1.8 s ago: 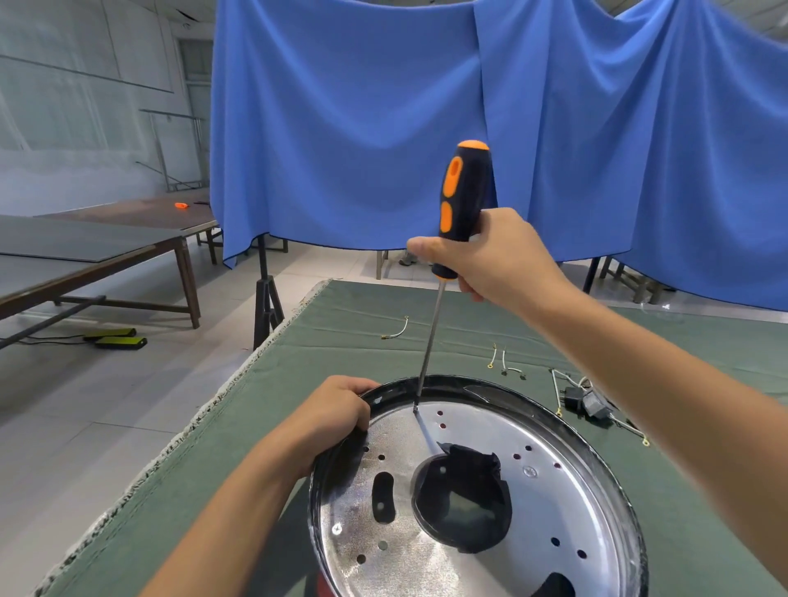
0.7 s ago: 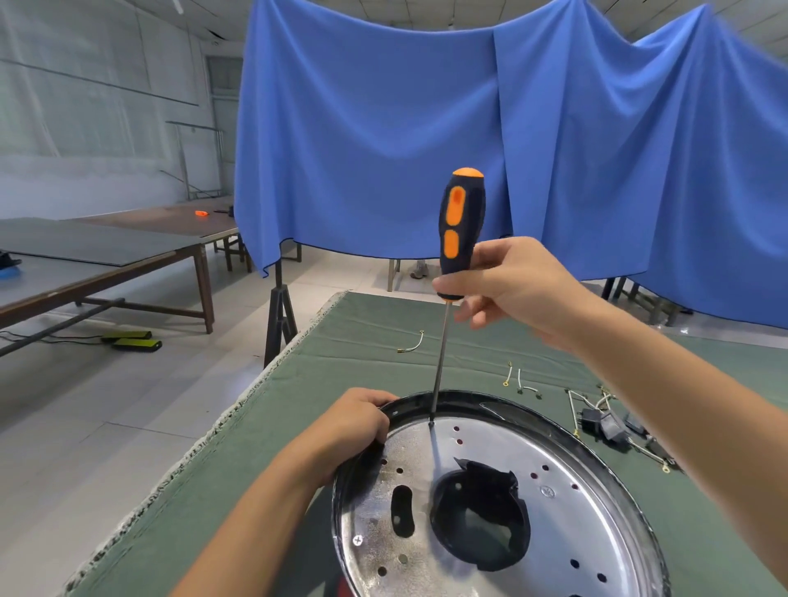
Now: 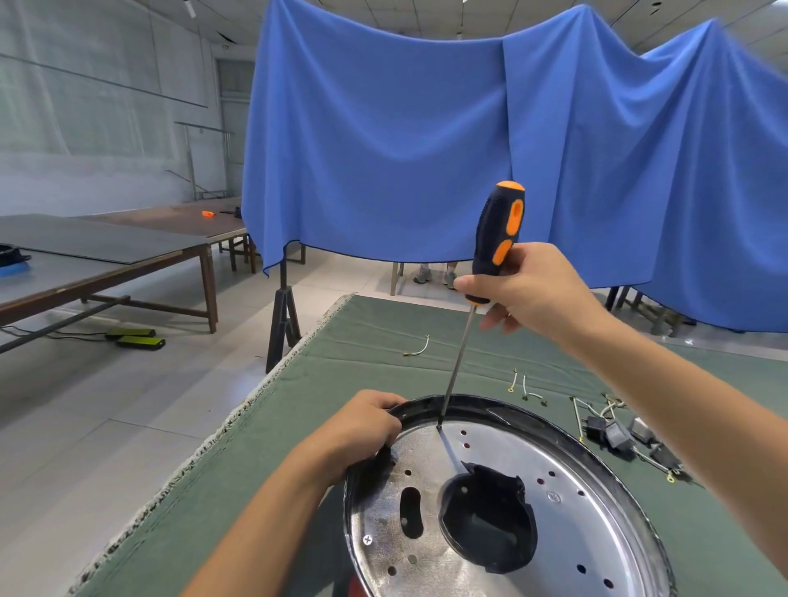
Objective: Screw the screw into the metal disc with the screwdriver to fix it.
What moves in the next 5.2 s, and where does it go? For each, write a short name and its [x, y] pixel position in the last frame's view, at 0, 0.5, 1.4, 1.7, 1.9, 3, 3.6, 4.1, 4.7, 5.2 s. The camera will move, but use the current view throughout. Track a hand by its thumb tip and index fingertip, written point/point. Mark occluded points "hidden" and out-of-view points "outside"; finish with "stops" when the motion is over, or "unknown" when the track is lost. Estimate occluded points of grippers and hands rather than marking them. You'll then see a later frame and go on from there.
black and orange screwdriver: [480, 291] [479, 292] [488, 295] [467, 295] [475, 285] [537, 347] [496, 356] [493, 272] [484, 278] [482, 281]
metal disc with red base: [502, 523] [504, 521] [499, 515] [497, 510] [500, 507] [506, 511] [519, 532] [526, 484] [521, 480] [519, 474]
left hand: [381, 437]/[420, 425] [382, 434]/[417, 430] [382, 435]/[420, 429] [380, 438]/[419, 430] [388, 431]/[431, 420] [401, 433]/[435, 416] [439, 385]/[450, 420] [412, 335]/[458, 377] [416, 336]/[457, 361] [417, 351]/[450, 376]
right hand: [452, 279]/[472, 282] [462, 260]/[467, 262] [466, 240]/[492, 193] [454, 229]/[455, 203] [460, 212]/[470, 178] [585, 318]/[613, 327] [536, 355]/[563, 356] [517, 306]/[531, 275] [507, 310]/[519, 280] [508, 308]/[516, 281]

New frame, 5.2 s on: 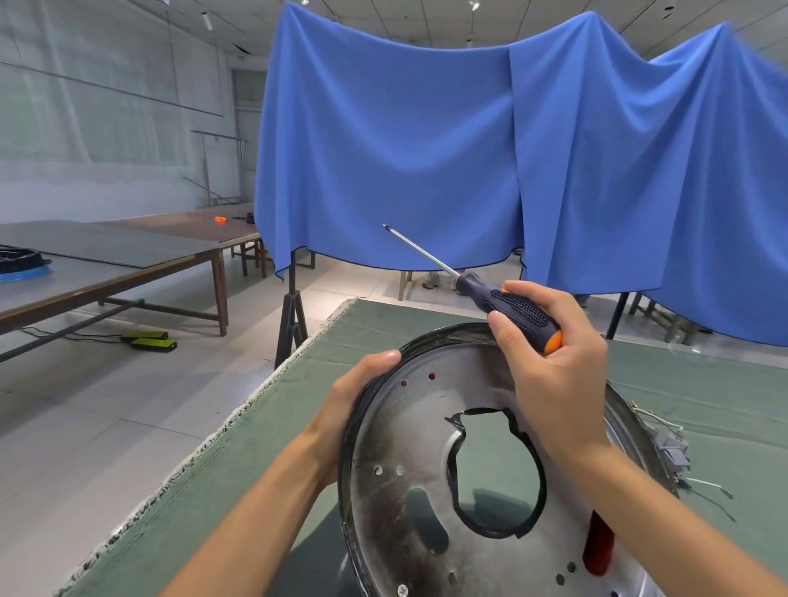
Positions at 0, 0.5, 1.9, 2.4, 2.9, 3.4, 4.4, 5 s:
black and orange screwdriver: [470, 286] [494, 287] [529, 317] [522, 311] [514, 308] [511, 306] [455, 284] [471, 300]
metal disc with red base: [502, 475] [472, 457] [467, 452] [468, 453] [467, 452] [468, 452] [523, 470] [541, 506]
left hand: [405, 353]/[439, 378] [371, 348]/[406, 366] [370, 355]/[400, 381] [371, 351]/[410, 362] [369, 349]/[405, 363] [369, 351]/[405, 374] [421, 384]/[449, 407] [439, 408]/[440, 430]
right hand: [495, 312]/[503, 285] [567, 264]/[581, 264] [601, 250]/[610, 256] [587, 236]/[597, 242] [581, 232]/[587, 240] [575, 230]/[582, 238] [438, 206]/[454, 197] [449, 216]/[492, 215]

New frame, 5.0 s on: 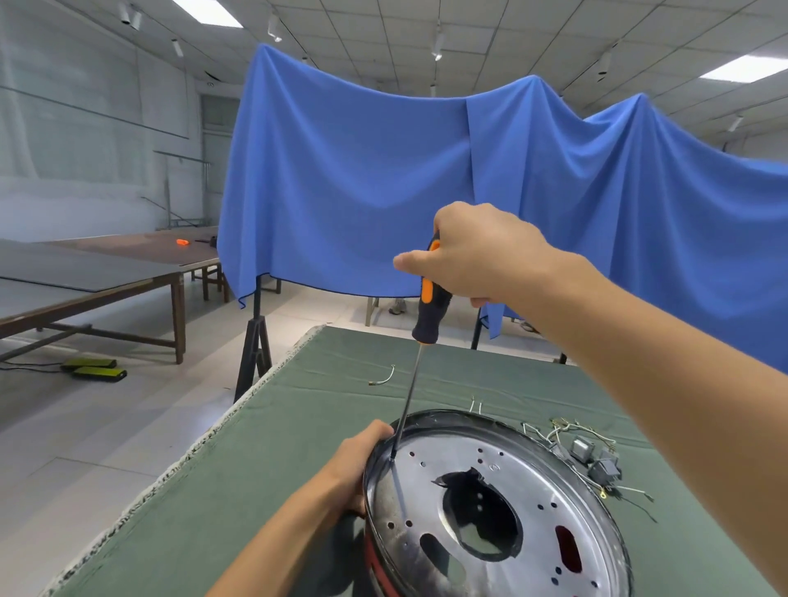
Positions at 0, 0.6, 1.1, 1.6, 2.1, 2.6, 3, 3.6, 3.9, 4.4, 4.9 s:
black and orange screwdriver: [426, 330] [420, 346] [411, 349] [414, 351] [427, 351] [433, 354] [445, 354] [440, 356] [443, 356] [436, 354] [432, 349]
left hand: [399, 428]/[401, 449] [382, 436]/[393, 462] [389, 438]/[397, 458] stops
right hand: [406, 258]/[442, 258] [390, 270]/[430, 269] [389, 279]/[417, 282] [405, 296]/[420, 295] [406, 295]/[437, 282] [426, 299]/[437, 297] [431, 292]/[466, 295] [418, 297]/[452, 293] [431, 297]/[453, 298] [424, 285]/[447, 283] [422, 301]/[436, 281]

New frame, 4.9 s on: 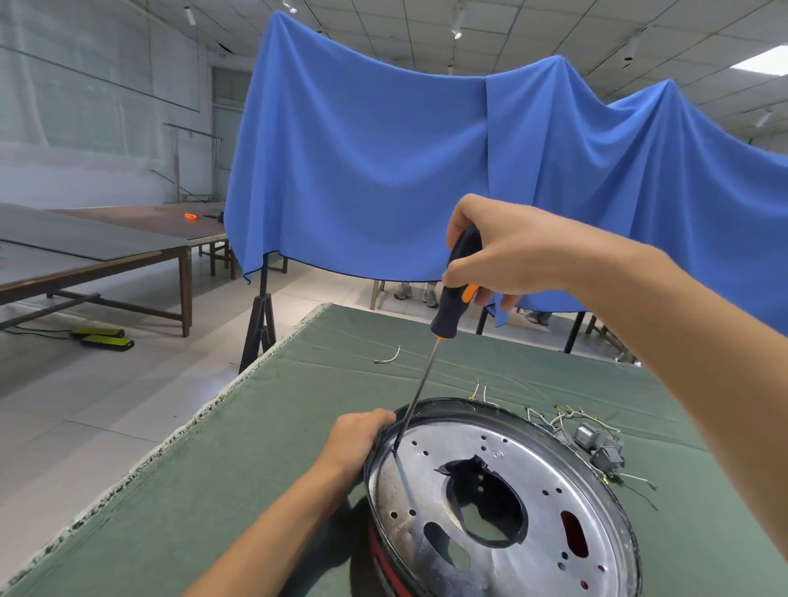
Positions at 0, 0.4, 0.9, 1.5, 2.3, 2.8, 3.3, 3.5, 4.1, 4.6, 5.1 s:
black and orange screwdriver: [446, 324] [445, 327] [447, 328] [437, 323] [429, 321] [440, 322] [472, 288] [472, 322] [452, 379] [457, 406] [477, 413]
metal disc with red base: [496, 505] [497, 505] [498, 505] [498, 502] [499, 503] [499, 502] [498, 504] [493, 497] [476, 420] [498, 428] [518, 437]
left hand: [394, 415]/[395, 423] [395, 416]/[397, 423] [394, 416]/[393, 427] [394, 414]/[396, 427] [394, 415]/[393, 428] [396, 414]/[398, 427] [397, 438]/[380, 448] [390, 427]/[383, 439] [384, 383]/[380, 394] [416, 391]/[409, 418] [315, 430]/[345, 431]
right hand: [438, 274]/[453, 254] [436, 278]/[456, 261] [435, 268]/[477, 268] [427, 277]/[450, 267] [408, 264]/[441, 264] [439, 249]/[464, 253] [492, 231]/[520, 236] [492, 308]/[519, 298] [460, 414]/[462, 394] [433, 422]/[478, 423] [455, 424]/[498, 426]

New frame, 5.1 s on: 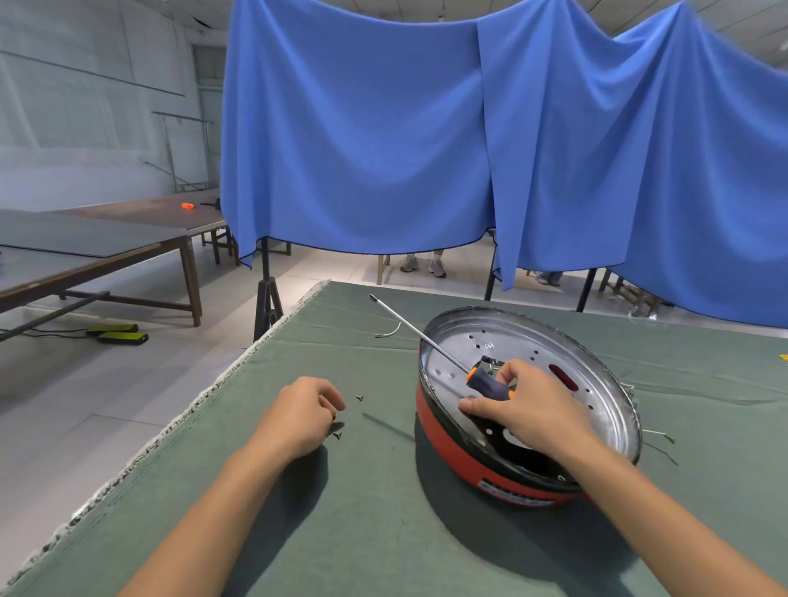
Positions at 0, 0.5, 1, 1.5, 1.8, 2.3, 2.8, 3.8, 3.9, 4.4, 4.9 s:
black and orange screwdriver: [479, 380] [455, 390] [410, 423] [440, 366] [427, 391] [431, 391] [431, 401] stops
metal disc with red base: [523, 402] [502, 413] [456, 445] stops
small screw: [337, 434] hidden hidden hidden hidden hidden [291, 353] [285, 360] stops
left hand: [314, 410]/[344, 409] [341, 424]/[346, 428] [334, 406]/[330, 415] [296, 346]/[301, 349] [301, 345]/[308, 348] [297, 342]/[299, 347] [295, 343]/[304, 347] [285, 352]/[299, 353] [284, 350]/[300, 353] stops
right hand: [456, 394]/[502, 393] [433, 410]/[481, 400] [391, 451]/[435, 432] [418, 383]/[443, 389] [413, 410]/[435, 404] [417, 403]/[426, 395] [424, 413]/[430, 405] stops

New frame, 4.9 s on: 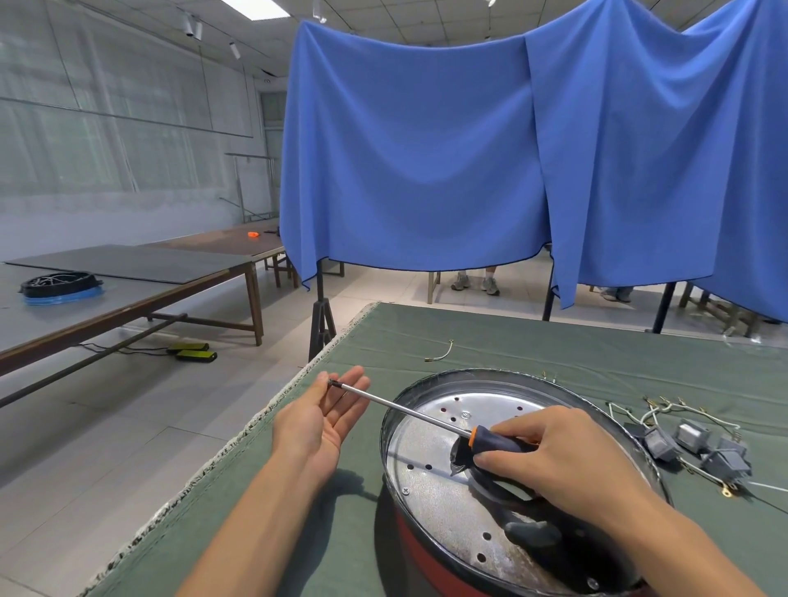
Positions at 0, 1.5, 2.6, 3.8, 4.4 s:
black and orange screwdriver: [484, 441] [479, 432] [578, 338] [617, 316] [630, 325]
metal disc with red base: [521, 486] [518, 488] [506, 480] [503, 418] [501, 405]
small screw: [331, 383] [324, 340] [437, 342] [417, 313] [428, 326]
left hand: [330, 370]/[343, 374] [374, 356]/[395, 364] [405, 376]/[413, 380] [404, 362]/[415, 362] [402, 380]/[412, 379]
right hand: [476, 452]/[480, 444] [472, 446]/[478, 444] [580, 329]/[580, 325] [634, 299]/[626, 306] [653, 305]/[644, 310]

